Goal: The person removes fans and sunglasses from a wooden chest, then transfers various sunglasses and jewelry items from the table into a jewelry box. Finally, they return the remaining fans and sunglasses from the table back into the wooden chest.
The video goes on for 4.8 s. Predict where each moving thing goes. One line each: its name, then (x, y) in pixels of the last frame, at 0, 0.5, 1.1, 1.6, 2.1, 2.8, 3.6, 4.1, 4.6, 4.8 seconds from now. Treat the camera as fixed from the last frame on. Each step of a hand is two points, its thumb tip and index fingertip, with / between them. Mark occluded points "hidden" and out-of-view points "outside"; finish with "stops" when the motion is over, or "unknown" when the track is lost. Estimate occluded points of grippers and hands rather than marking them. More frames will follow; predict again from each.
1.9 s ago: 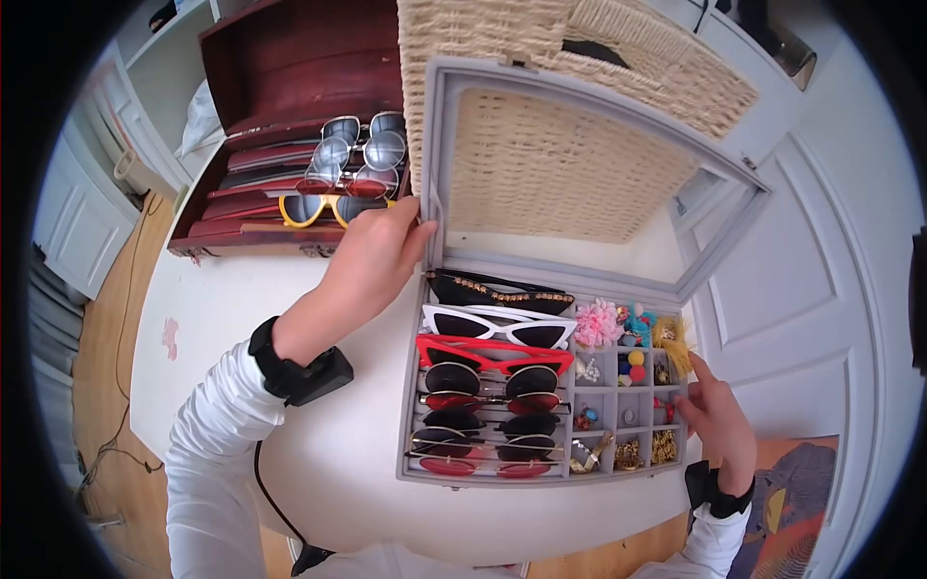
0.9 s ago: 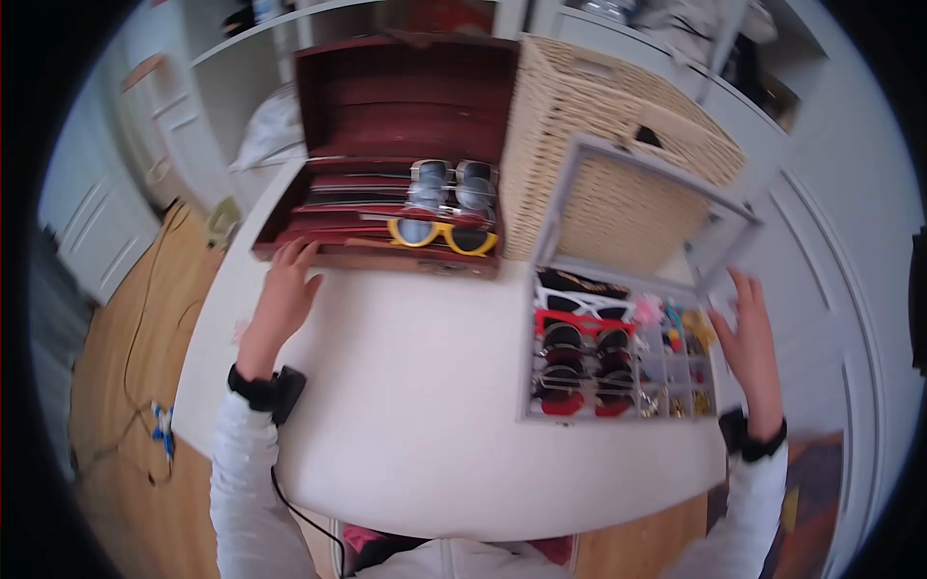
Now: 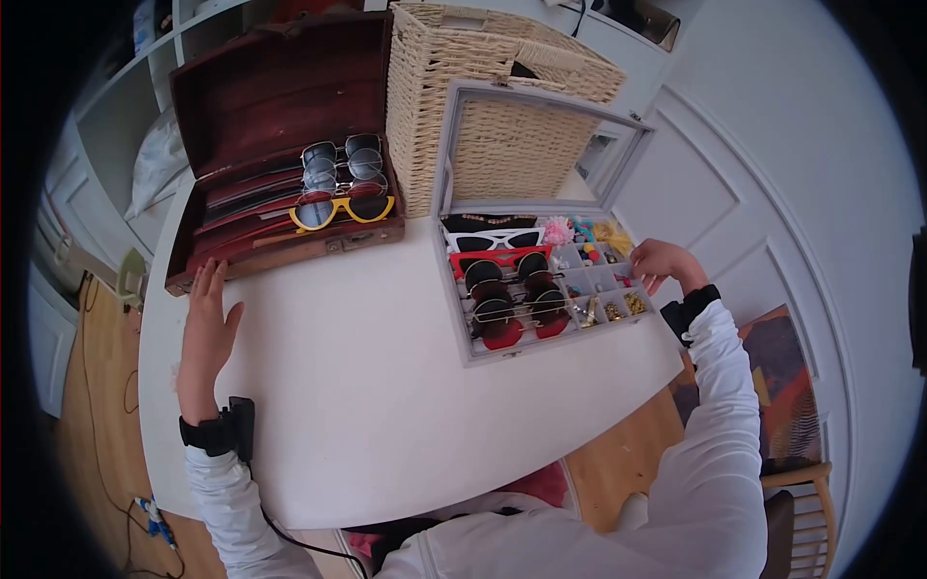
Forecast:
dark red wooden chest: (287, 162) (287, 162) (291, 155) (295, 158) (269, 149) (228, 200) (159, 264) (134, 264) (240, 100) (223, 132)
left hand: (231, 307)/(221, 261) (227, 303)/(219, 262) (182, 262)/(182, 262) (188, 263)/(187, 262) (158, 252)/(179, 261) (138, 323)/(148, 307) (133, 299)/(142, 287) (127, 283)/(138, 263) stops
right hand: (634, 274)/(635, 272) (634, 266)/(635, 258) (303, 36)/(305, 1) (273, 40)/(270, 33) outside unknown

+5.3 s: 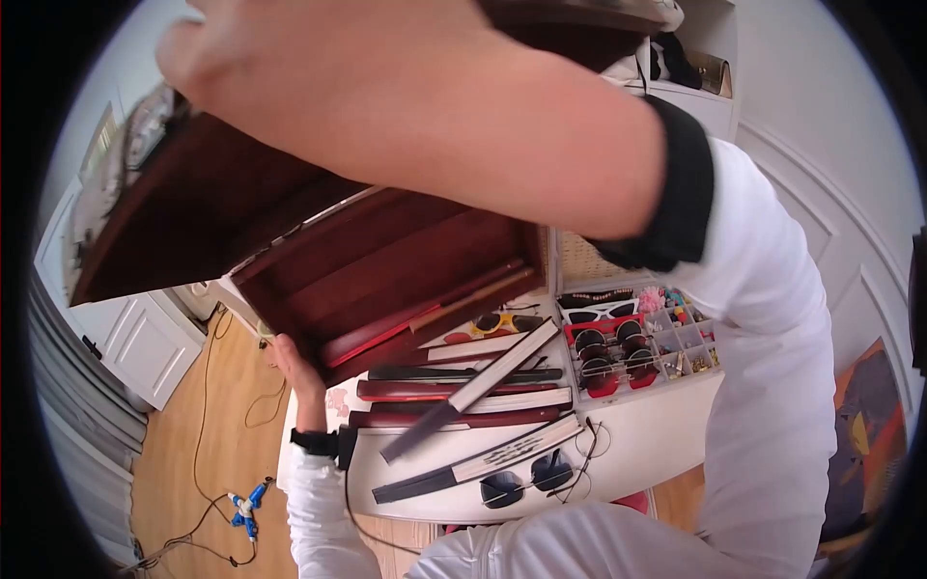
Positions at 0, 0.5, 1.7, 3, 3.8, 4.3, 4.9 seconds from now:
dark red wooden chest: (369, 210) (342, 239) (390, 212) (392, 217) (413, 243) (415, 256) (408, 247)
purple floral folding fan: (463, 298) (463, 298) (440, 283) (489, 393) stops
left hand: (274, 336)/(278, 316) (274, 329)/(285, 311) (444, 294)/(417, 259) (413, 323)/(403, 305) (400, 344)/(404, 330) (395, 329)/(396, 314) (353, 349)/(351, 333)
right hand: (266, 161)/(254, 141) (208, 126)/(205, 105) (327, 105)/(324, 101) (357, 116)/(352, 115) (388, 167)/(378, 154) (451, 194)/(443, 181) (542, 401)/(529, 368)

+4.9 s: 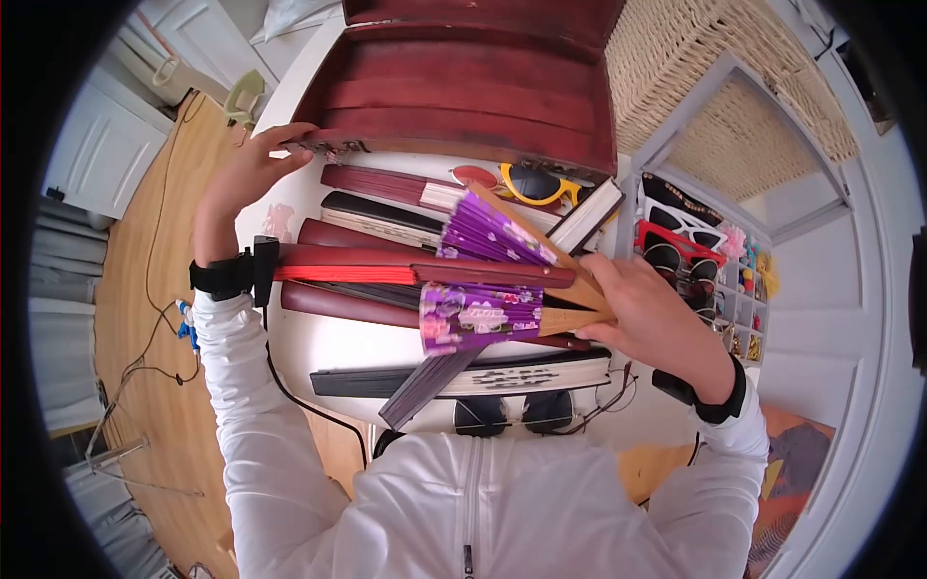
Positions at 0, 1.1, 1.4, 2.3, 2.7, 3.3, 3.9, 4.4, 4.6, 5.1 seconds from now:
purple floral folding fan: (510, 282) (518, 83) (548, 103) (584, 113) (575, 102) (571, 114) (559, 115) (567, 130) stops
left hand: (310, 155)/(313, 128) (464, 20)/(511, 5) (506, 53)/(536, 30) (562, 106)/(543, 0) (561, 104)/outside (507, 58)/outside (528, 77)/(552, 3) (529, 84)/(589, 45) (526, 87)/(600, 48) (530, 91)/(586, 53)
right hand: (587, 336)/(588, 279) (541, 205)/(540, 173) (557, 163)/(596, 91) (596, 142)/(606, 102) (605, 135)/(596, 94) (663, 97)/(638, 72) (607, 130)/(603, 87) (608, 112)/(608, 79) (603, 112)/(605, 79) (608, 118)/(612, 82)

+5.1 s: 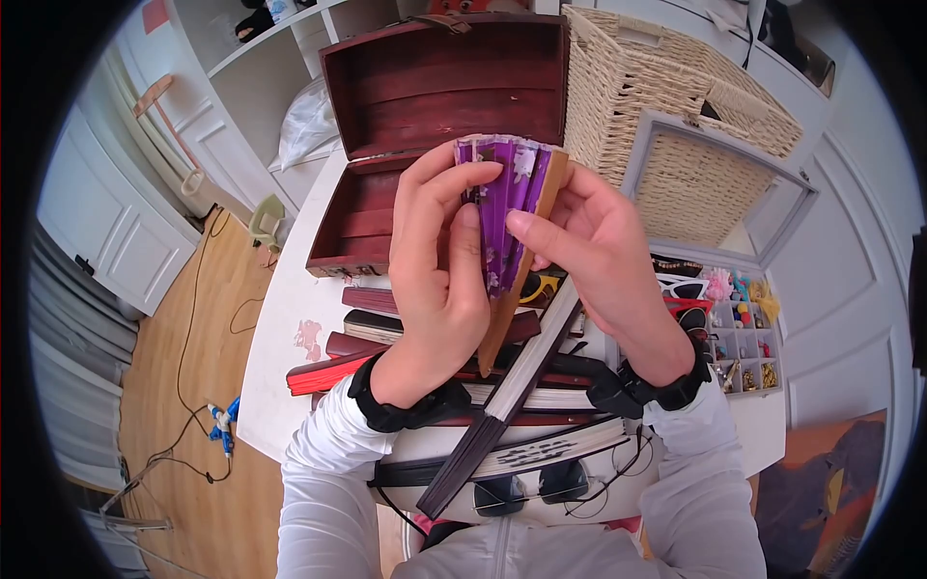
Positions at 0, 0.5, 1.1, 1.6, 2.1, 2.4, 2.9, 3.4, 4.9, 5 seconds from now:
purple floral folding fan: (507, 232) (512, 226) (514, 226) (505, 222) (499, 230) (466, 220) (428, 208) (437, 200) (468, 174) (478, 180)
left hand: (464, 212)/(491, 174) (511, 241)/(513, 161) (483, 236)/(512, 161) (482, 231)/(492, 143) (511, 218)/(473, 128) (436, 181)/(402, 109) (367, 156)/(372, 95) (416, 164)/(431, 147) (450, 190)/(447, 149) (449, 203)/(436, 150)
right hand: (517, 217)/(522, 187) (518, 211)/(531, 189) (524, 204)/(532, 187) (530, 207)/(520, 188) (512, 222)/(509, 207) (511, 222)/(509, 186) (470, 272)/(454, 256) (470, 268)/(472, 235) (476, 253)/(481, 232) (476, 257)/(482, 221)

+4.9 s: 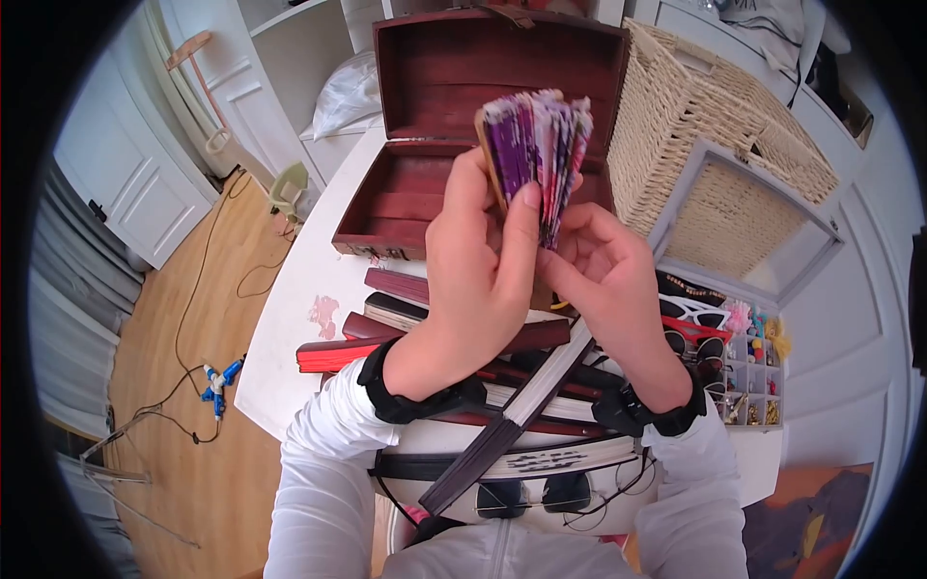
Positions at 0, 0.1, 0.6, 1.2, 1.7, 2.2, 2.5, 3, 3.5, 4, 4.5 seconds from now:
purple floral folding fan: (539, 174) (548, 182) (547, 198) (559, 209) (552, 212) (555, 223) (560, 215) (554, 212) (555, 201) (562, 200) (567, 207)
left hand: (524, 188)/(524, 145) (518, 201)/(511, 143) (532, 212)/(533, 157) (553, 221)/(556, 165) (539, 197)/(515, 124) (540, 205)/(538, 165) (540, 216)/(546, 179) (518, 201)/(522, 175) (532, 202)/(549, 186) (518, 218)/(542, 194) (544, 202)/(536, 142)
right hand: (532, 256)/(539, 235) (532, 260)/(542, 224) (563, 252)/(553, 215) (575, 251)/(573, 222) (551, 258)/(560, 232) (553, 255)/(563, 237) (561, 251)/(570, 233) (552, 262)/(564, 241) (543, 262)/(551, 241) (542, 268)/(556, 229) (553, 266)/(562, 228)

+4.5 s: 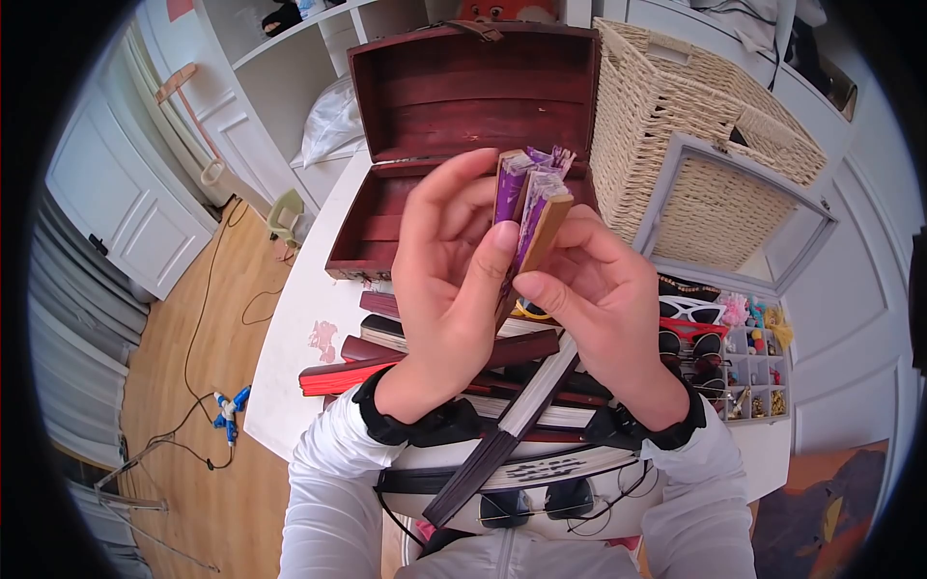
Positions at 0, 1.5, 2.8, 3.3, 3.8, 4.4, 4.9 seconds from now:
purple floral folding fan: (527, 224) (515, 228) (517, 228) (420, 222) (402, 171) (415, 248) (399, 262)
left hand: (501, 223)/(491, 164) (482, 201)/(510, 155) (491, 209)/(476, 138) (376, 176)/(403, 120) (277, 149)/(306, 118) (110, 238)/(129, 185) (165, 165)/(195, 119)
right hand: (518, 283)/(526, 245) (528, 268)/(532, 234) (529, 259)/(527, 224) (504, 281)/(503, 234) (486, 247)/(493, 216) (459, 256)/(465, 243) (443, 360)/(438, 323)

